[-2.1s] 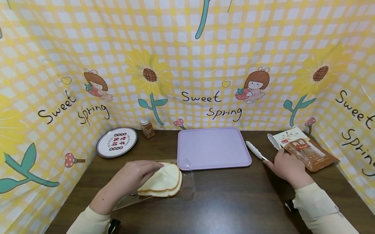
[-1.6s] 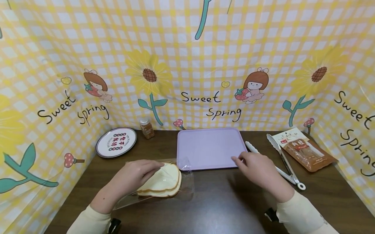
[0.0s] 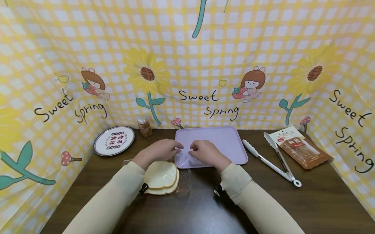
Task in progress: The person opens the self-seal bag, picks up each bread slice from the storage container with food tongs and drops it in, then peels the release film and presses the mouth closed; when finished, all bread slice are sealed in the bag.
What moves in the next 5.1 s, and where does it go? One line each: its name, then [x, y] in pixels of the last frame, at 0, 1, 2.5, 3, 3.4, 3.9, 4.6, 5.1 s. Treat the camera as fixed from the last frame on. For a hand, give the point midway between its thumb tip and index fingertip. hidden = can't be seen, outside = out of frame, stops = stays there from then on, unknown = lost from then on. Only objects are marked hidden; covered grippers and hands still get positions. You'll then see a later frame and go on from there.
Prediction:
thin clear release film strip: hidden hidden [188, 160] [187, 164] [190, 168] [194, 178] [195, 188] [193, 199]
right hand: [184, 151] [182, 151] [186, 157] [189, 162] [193, 168] [197, 181] [200, 193] [202, 206]

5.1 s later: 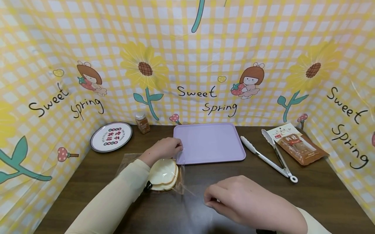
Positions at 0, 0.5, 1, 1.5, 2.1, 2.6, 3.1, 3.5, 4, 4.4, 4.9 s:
thin clear release film strip: [194, 196] [199, 223] [223, 200] [228, 195] stops
left hand: [176, 149] [176, 148] [175, 147] [172, 146] [172, 149] [172, 149] [172, 151] [171, 151] [171, 150] [167, 146] [159, 137]
right hand: [201, 202] [209, 207] [225, 168] [233, 166] [190, 196] [172, 199] [168, 193] [164, 191] [166, 189] [170, 182] [181, 167]

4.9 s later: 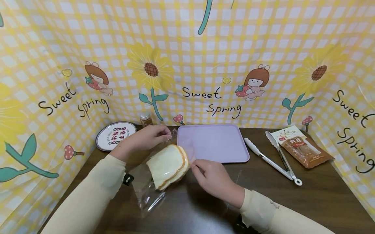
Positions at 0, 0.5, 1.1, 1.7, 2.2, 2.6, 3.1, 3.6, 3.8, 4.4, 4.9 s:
clear plastic bag with bread slices: [166, 167] [181, 157] [186, 160] [186, 170] [188, 178] [184, 173] [179, 194] [177, 184] stops
left hand: [164, 137] [156, 129] [146, 130] [145, 145] [146, 150] [137, 144] [134, 151] [137, 151] [135, 152] stops
right hand: [185, 167] [201, 148] [215, 131] [211, 148] [212, 152] [216, 142] [211, 152] [208, 153] stops

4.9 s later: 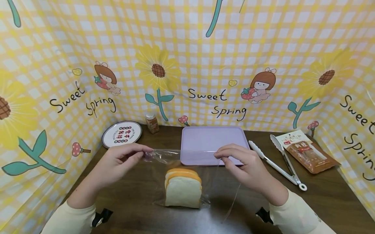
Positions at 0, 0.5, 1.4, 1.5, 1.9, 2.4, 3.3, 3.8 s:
left hand: [142, 153] [146, 157] [144, 158] [145, 158] [150, 162] [147, 162] [149, 164] [150, 165]
right hand: [212, 157] [209, 159] [209, 160] [209, 160] [203, 163] [204, 162] [159, 167] [158, 167]

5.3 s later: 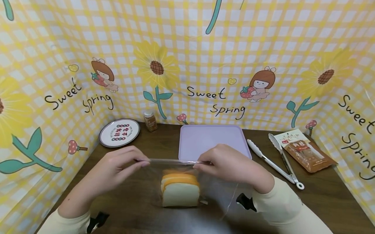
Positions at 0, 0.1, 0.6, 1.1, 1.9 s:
clear plastic bag with bread slices: [179, 186] [178, 186] [173, 186] [155, 187] [150, 173]
left hand: [143, 164] [141, 164] [131, 168] [116, 158] [125, 142]
right hand: [191, 170] [194, 170] [197, 173] [175, 163] [166, 142]

